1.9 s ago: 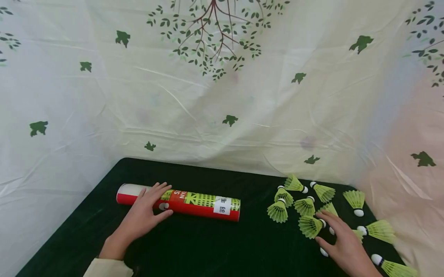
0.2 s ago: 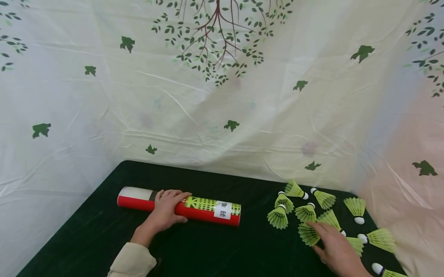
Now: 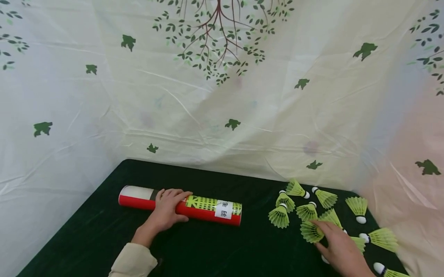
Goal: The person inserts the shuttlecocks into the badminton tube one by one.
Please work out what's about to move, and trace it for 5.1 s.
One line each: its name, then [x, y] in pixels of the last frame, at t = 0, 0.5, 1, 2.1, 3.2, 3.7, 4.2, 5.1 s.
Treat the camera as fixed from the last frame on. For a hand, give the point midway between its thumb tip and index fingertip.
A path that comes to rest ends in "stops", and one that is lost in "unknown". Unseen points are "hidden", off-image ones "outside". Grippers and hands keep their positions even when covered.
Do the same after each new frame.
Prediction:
red badminton tube: [180, 205] [180, 206] [183, 201] [199, 203] stops
yellow shuttlecock: [312, 231] [314, 221] [300, 215] [278, 204] [270, 208] [263, 207] [260, 204] [260, 206]
left hand: [191, 205] [191, 205] [189, 200] [202, 203] [202, 204] unknown
right hand: [311, 234] [314, 222] [304, 216] [282, 206] [279, 204] [269, 204] [265, 207] [300, 225]

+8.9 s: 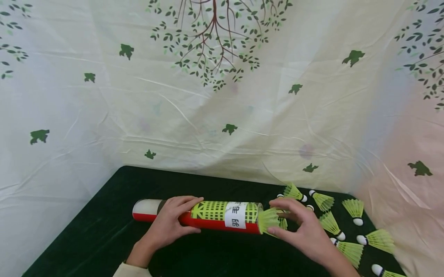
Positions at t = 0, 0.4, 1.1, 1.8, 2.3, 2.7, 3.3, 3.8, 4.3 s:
yellow shuttlecock: [268, 221] [265, 217] [262, 217] stops
right hand: [269, 213] [271, 215] [264, 212] [262, 215] [262, 214] [263, 214] [277, 214] [287, 217] [286, 220]

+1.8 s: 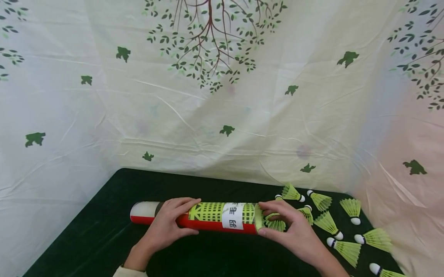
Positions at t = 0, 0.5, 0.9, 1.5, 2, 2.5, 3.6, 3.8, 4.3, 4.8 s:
yellow shuttlecock: [275, 222] [275, 222] [275, 222] [275, 222] [275, 222] [276, 221] [280, 222] [282, 224] [288, 218] [286, 214]
right hand: [259, 215] [260, 214] [260, 215] [275, 214] [285, 217] [284, 220] [290, 221] [292, 221] [299, 216] [297, 211]

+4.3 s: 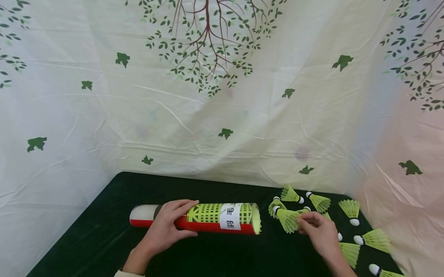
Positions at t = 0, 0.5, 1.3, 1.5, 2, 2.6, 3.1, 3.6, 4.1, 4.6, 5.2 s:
yellow shuttlecock: [287, 219] [284, 215] [263, 224] [262, 223] [261, 222] [260, 223] [257, 222] [256, 221] [257, 222] [257, 225] [257, 226]
right hand: [298, 218] [295, 212] [270, 216] [268, 215] [270, 214] [263, 220] [258, 220] [257, 221] [259, 223] [276, 213] [286, 210]

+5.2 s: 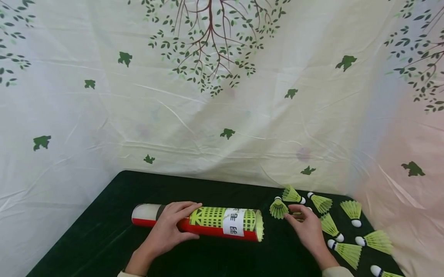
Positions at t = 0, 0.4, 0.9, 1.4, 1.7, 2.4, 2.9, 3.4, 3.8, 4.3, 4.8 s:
yellow shuttlecock: [278, 208] [278, 208] [277, 208] [279, 210] [281, 212] [286, 210] [279, 220] [268, 228] [263, 225] stops
right hand: [287, 210] [286, 208] [286, 209] [288, 210] [290, 211] [297, 210] [292, 218] [275, 221] [270, 216] [269, 219] [265, 222]

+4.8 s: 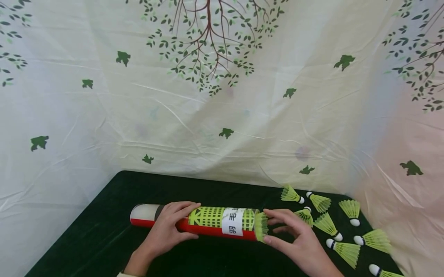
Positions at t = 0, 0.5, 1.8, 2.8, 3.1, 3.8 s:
right hand: [264, 222] [258, 221] [264, 229] [347, 235] [349, 239] [347, 248]

